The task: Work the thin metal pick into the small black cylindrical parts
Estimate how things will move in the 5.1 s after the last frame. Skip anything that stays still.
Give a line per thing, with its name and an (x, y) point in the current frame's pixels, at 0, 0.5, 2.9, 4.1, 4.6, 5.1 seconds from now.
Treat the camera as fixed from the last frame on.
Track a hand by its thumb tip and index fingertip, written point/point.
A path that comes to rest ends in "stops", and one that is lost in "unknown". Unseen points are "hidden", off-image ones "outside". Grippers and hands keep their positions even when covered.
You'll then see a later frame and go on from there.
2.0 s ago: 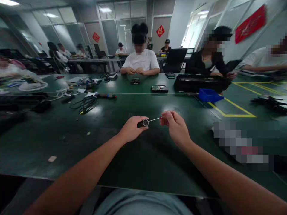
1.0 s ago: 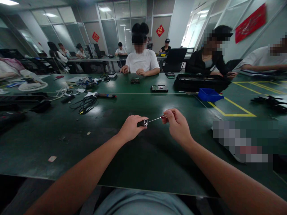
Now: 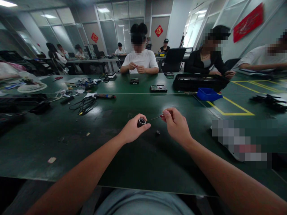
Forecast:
small black cylindrical part: (141, 122) (156, 130) hidden hidden hidden hidden
left hand: (149, 124)/(146, 122) (159, 135)/(160, 131) unknown

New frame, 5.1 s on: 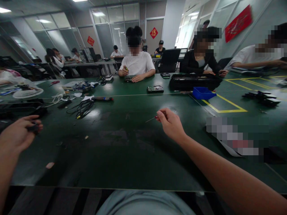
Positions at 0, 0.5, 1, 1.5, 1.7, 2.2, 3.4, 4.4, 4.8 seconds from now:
small black cylindrical part: (33, 128) (115, 118) (143, 125) (139, 123) (140, 122) (141, 123) stops
left hand: (41, 125)/(40, 121) (118, 118)/(123, 113) (144, 127)/(149, 125) (139, 125)/(144, 121) (142, 125)/(145, 119) (144, 126)/(146, 118) (144, 126)/(146, 118) (146, 128)/(147, 120) (145, 129)/(147, 121)

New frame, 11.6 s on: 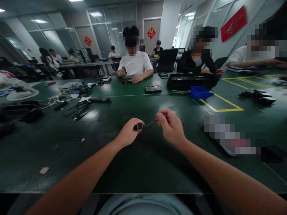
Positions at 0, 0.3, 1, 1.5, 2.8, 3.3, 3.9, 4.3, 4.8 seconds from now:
left hand: (141, 129)/(145, 125) (143, 129)/(145, 121) (142, 128)/(144, 119) (143, 129)/(145, 120) (141, 128)/(143, 119) (142, 128)/(143, 119) (142, 129)/(144, 121) stops

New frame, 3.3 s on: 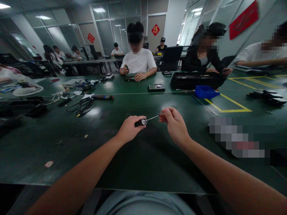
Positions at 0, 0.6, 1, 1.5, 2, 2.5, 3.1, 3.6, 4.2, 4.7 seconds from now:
small black cylindrical part: (142, 122) (142, 124) (142, 124) (142, 125) (142, 125) (143, 125) (142, 125) (141, 123) (147, 131) (138, 121)
small round metal insert: (144, 122) (145, 124) (146, 123) (145, 125) (145, 125) (146, 125) (147, 126) (149, 131) hidden hidden
left hand: (144, 126)/(146, 118) (145, 128)/(147, 119) (145, 127)/(147, 119) (144, 128)/(147, 120) (144, 128)/(147, 121) (145, 129)/(148, 121) (144, 129)/(147, 121) (144, 127)/(145, 121) (152, 133)/(150, 129) (145, 122)/(143, 120)
right hand: (164, 109)/(162, 112) (160, 115)/(158, 116) (161, 114)/(159, 115) (159, 116)/(157, 117) (159, 116)/(157, 117) (159, 116)/(157, 117) (159, 116)/(158, 116) (159, 115)/(158, 116) (162, 114)/(160, 115) (162, 114)/(160, 115)

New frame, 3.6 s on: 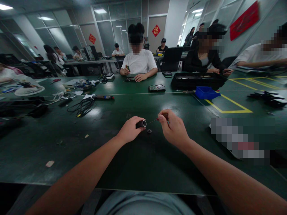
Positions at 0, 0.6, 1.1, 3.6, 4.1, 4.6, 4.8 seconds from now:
small black cylindrical part: (142, 124) (147, 131) (139, 121) hidden hidden hidden hidden
small black cylindrical part: hidden hidden hidden hidden (28, 128) (118, 112) (135, 115)
left hand: (144, 128)/(146, 121) (152, 134)/(151, 130) (145, 122)/(144, 121) unknown

